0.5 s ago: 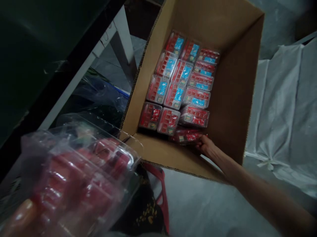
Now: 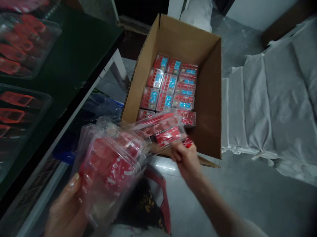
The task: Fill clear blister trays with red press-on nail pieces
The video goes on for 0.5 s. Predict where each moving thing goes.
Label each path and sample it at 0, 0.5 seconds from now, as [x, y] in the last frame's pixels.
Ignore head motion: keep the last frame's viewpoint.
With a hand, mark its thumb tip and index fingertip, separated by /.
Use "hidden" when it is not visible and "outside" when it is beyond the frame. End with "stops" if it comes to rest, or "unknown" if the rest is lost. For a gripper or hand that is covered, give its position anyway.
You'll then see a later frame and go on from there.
single clear blister tray with red nails: [159, 130] [36, 195]
small red patterned sachet: [187, 142] [103, 191]
right hand: [174, 144]/[180, 142] [77, 208]/[87, 186]

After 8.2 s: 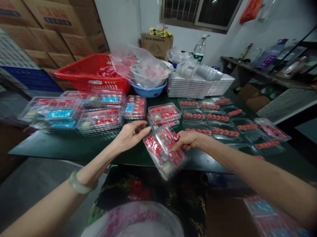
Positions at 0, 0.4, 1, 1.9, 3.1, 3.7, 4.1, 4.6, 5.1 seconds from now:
clear nail kit tray with red tool: [165, 150] [153, 148] [156, 148] [155, 148] [147, 142] [145, 144] [144, 150] [147, 144] [147, 143]
small red patterned sachet: [176, 137] [164, 129] [179, 138] [180, 140] [167, 136] [166, 136] [163, 135] [186, 141] [181, 141]
left hand: [150, 128]/[150, 123] [137, 137]/[137, 137] [146, 160]/[153, 143] [148, 164]/[154, 145] [141, 136]/[148, 136] [134, 141]/[139, 163] [133, 176]/[140, 150] [147, 165]/[158, 132] [146, 158]/[160, 132]
right hand: [173, 151]/[178, 145] [160, 137]/[165, 135] [172, 143]/[172, 145] [170, 143]/[171, 142] [159, 139]/[159, 137] [157, 140]/[157, 138] [155, 140]/[155, 137] [176, 141]/[179, 137] [178, 144]/[184, 135]

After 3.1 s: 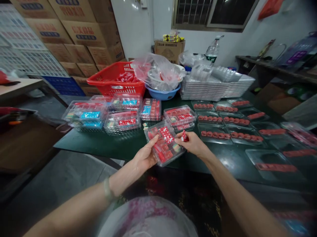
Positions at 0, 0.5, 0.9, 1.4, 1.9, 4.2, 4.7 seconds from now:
clear nail kit tray with red tool: [165, 142] [163, 144] [163, 149] [165, 144] [165, 142] hidden [118, 143]
small red patterned sachet: [184, 137] [182, 137] [179, 136] [203, 143] [197, 143] stops
left hand: [160, 136]/[165, 136] [153, 140]/[158, 161] [157, 172]/[160, 149] [166, 164]/[175, 133] [165, 157]/[177, 133] unknown
right hand: [176, 139]/[176, 138] [175, 141]/[174, 139] [173, 140]/[172, 138] [193, 142]/[195, 139] [194, 145]/[200, 137] [170, 160]/[164, 153] [161, 160]/[159, 153]

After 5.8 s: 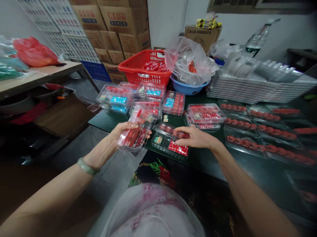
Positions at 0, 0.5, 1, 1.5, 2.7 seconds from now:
clear nail kit tray with red tool: [137, 130] [136, 131] [136, 130] [139, 125] [179, 137]
left hand: [137, 127]/[147, 122] [136, 126]/[147, 122] [136, 126]/[146, 122] [132, 123]/[151, 118] [181, 157]/[190, 127]
right hand: [178, 143]/[175, 135] [190, 149]/[174, 138] [181, 157]/[174, 136] [176, 156]/[175, 133] [193, 157]/[194, 143]

